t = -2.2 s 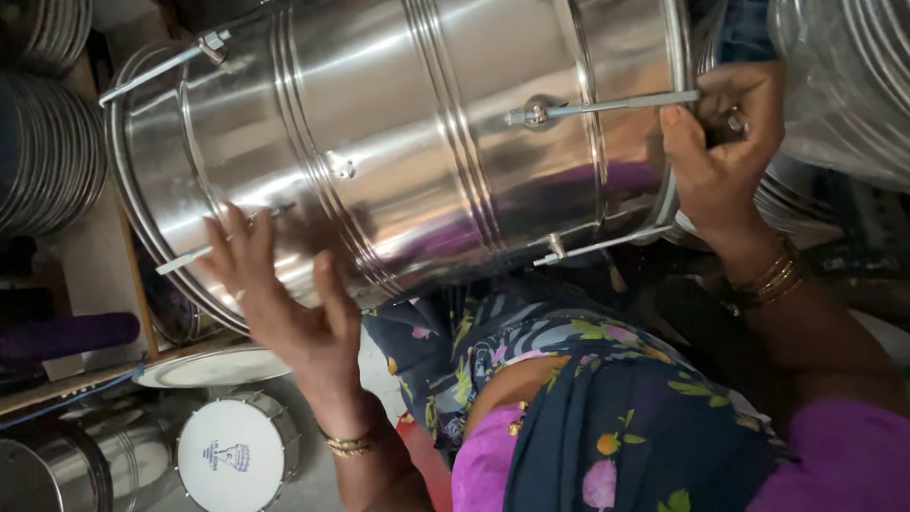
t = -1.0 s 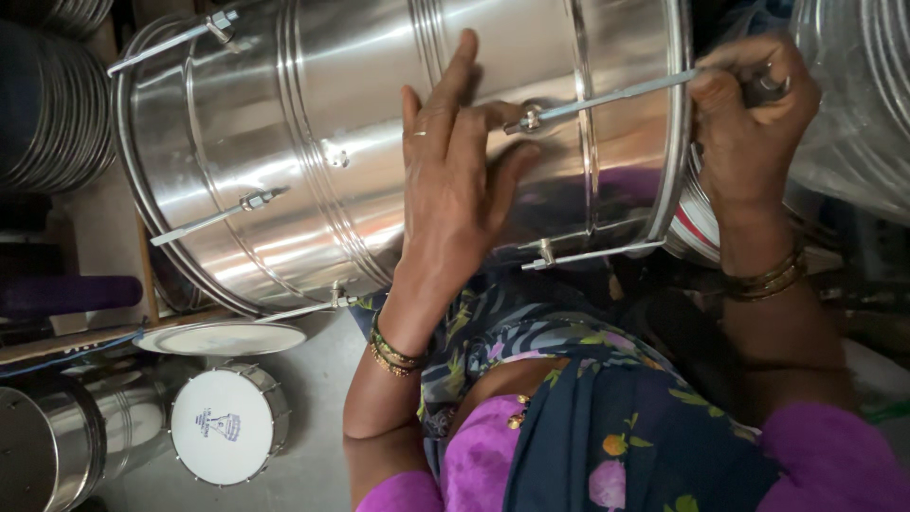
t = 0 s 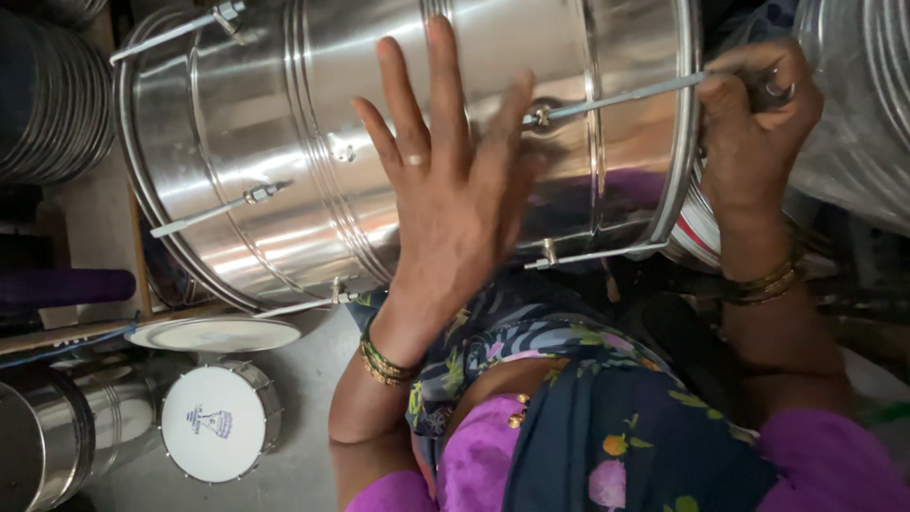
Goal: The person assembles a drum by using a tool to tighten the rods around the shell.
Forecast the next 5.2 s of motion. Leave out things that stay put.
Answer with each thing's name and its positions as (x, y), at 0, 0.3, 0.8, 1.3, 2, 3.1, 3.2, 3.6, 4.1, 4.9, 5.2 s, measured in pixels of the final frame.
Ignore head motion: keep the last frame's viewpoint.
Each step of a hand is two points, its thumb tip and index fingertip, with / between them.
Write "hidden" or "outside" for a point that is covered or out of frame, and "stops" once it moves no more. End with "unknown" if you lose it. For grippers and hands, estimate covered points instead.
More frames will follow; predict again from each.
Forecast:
large stainless steel drum: (405, 139) (409, 138) (407, 138) (405, 140) (405, 138) (404, 143) (404, 143) (428, 145) (439, 140) (445, 138) (444, 131)
small metal wrench: (768, 88) (766, 87) (757, 86) (756, 81) (757, 81) hidden hidden (662, 82) (641, 82) (782, 124) (829, 137)
left hand: (540, 164)/(525, 114) (532, 160)/(520, 117) (505, 124)/(508, 121) (510, 120)/(498, 126) (496, 120)/(496, 140) (358, 143)/(293, 73) (288, 140)/(213, 84) (273, 137)/(205, 82) (340, 121)/(267, 38) (429, 50)/(317, 7) (416, 55)/outside
right hand: (709, 81)/(719, 90) (704, 75)/(714, 88) (693, 75)/(704, 90) (686, 72)/(699, 89) (690, 70)/(706, 76) (801, 45)/(795, 45) (824, 33)/(799, 41) (776, 43)/(741, 71) (685, 4)/(659, 56) (776, 41)/(762, 71) (780, 112)/(782, 113)

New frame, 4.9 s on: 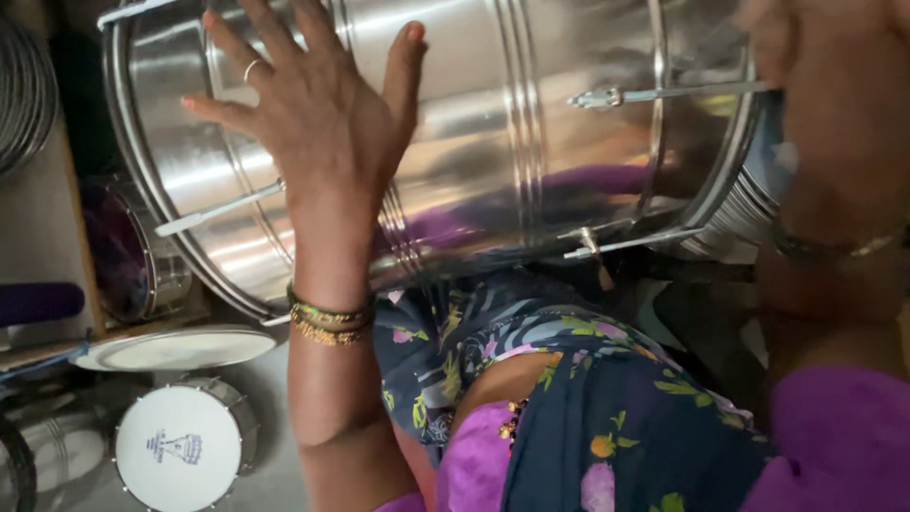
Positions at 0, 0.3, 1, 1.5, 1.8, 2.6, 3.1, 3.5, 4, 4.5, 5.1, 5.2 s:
large stainless steel drum: (434, 128) (432, 121) (408, 123) (408, 120) (405, 123) (411, 123) (416, 131) (412, 132) stops
small metal wrench: (784, 104) (828, 117) (756, 119) (755, 118) (752, 118) (758, 84) (598, 32) (619, 55) (651, 91) (580, 36) (610, 37) (587, 33)
left hand: (414, 32)/outside (401, 37)/outside (548, 114)/(536, 80) (558, 100)/(539, 75) (556, 94)/(534, 79) (492, 78)/outside (357, 60)/(251, 3) (358, 58)/(256, 1) (351, 53)/(247, 6) (354, 55)/(256, 12) (345, 55)/(248, 9) (348, 57)/(257, 28)
right hand: (779, 17)/(763, 49) (778, 93)/(779, 94) (730, 47)/(733, 45) (729, 51)/(726, 51) (722, 52)/(720, 51) (794, 4)/(781, 28) (606, 12)/(621, 16) unknown

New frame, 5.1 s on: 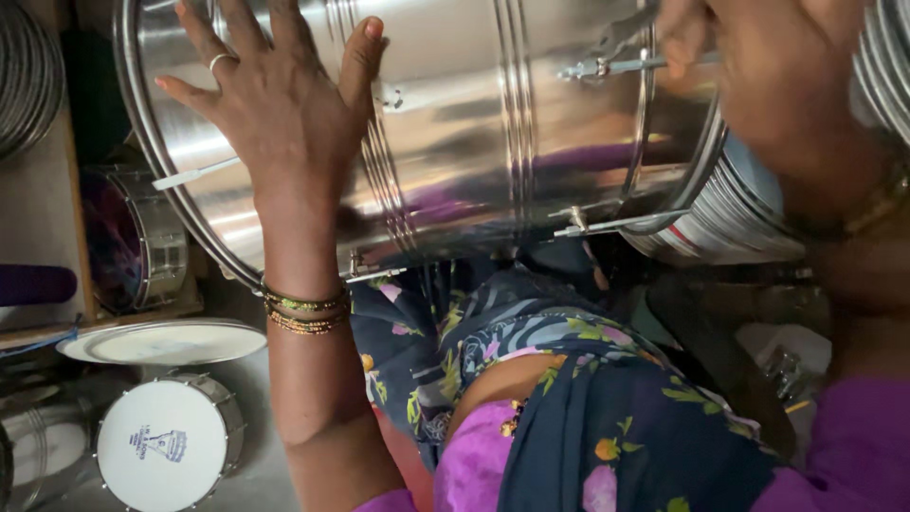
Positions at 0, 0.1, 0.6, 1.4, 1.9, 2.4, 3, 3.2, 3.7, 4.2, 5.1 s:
small metal wrench: (643, 20) (617, 18) (598, 123) (601, 25) hidden hidden (624, 31) (590, 28) (669, 84) (592, 24) (587, 18)
right hand: (707, 21)/(677, 25) (657, 41)/(662, 34) (586, 166)/(592, 169) (620, 58)/(616, 44) (680, 119)/(677, 101) unknown

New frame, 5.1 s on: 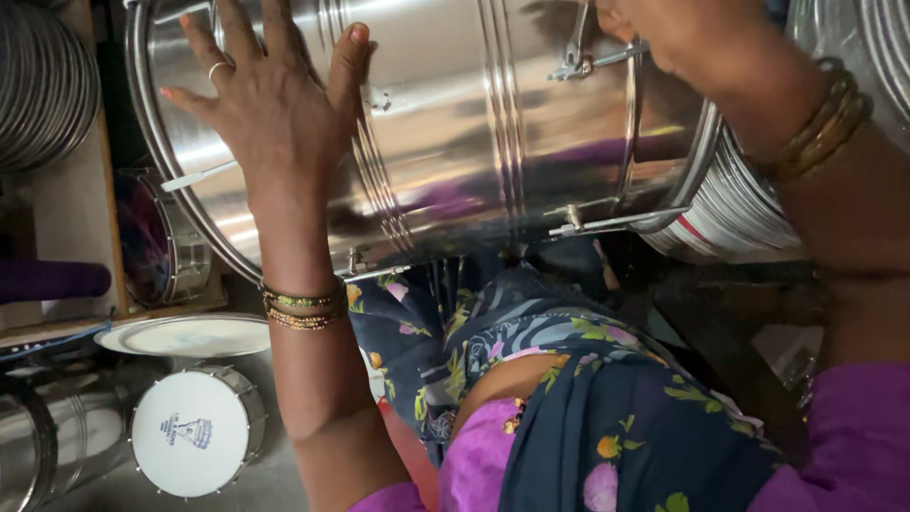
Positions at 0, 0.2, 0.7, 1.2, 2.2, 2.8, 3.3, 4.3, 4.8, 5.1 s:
small metal wrench: (582, 23) (585, 101) (587, 34) (583, 34) (577, 34) (614, 56) (573, 43) (575, 75) (577, 94) (573, 31)
right hand: outside/(610, 16) (564, 165)/(571, 158) outside/(607, 26) unknown

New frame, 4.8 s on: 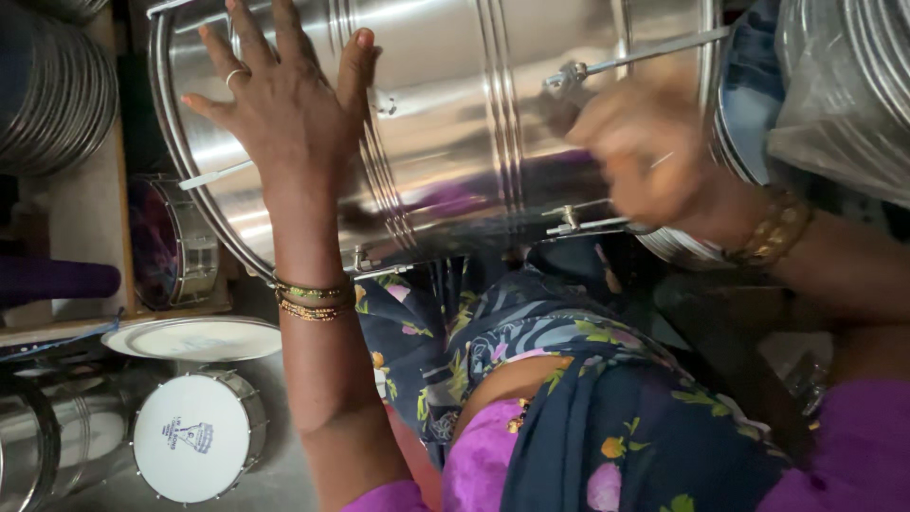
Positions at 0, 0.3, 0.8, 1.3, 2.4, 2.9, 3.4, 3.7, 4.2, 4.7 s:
small metal wrench: (586, 97) (580, 37) (578, 83) (600, 34) (591, 31) (622, 67) (626, 20) (573, 35) (579, 79) (582, 4)
right hand: (608, 124)/(611, 123) outside/(615, 17) (574, 119)/(576, 125) (656, 14)/(649, 49) outside/(633, 29) (597, 77)/(602, 67) (666, 27)/(681, 37) outside/(575, 19) (599, 10)/outside outside

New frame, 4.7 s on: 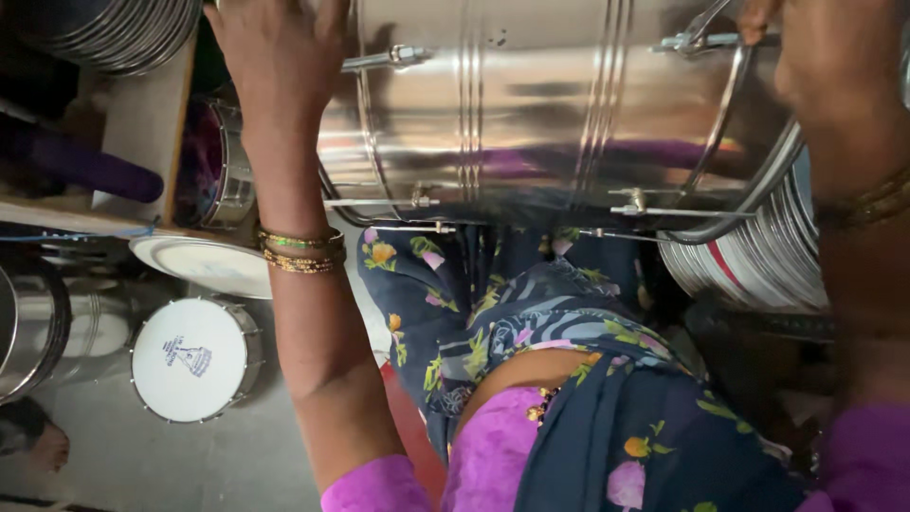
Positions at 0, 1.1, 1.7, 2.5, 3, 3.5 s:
small metal wrench: (711, 17) (524, 23) (484, 72) (459, 57) (488, 44) hidden
right hand: outside/(757, 13) (538, 20)/(550, 4) (491, 85)/(497, 71) (475, 35)/(486, 52) (498, 3)/(497, 33) unknown

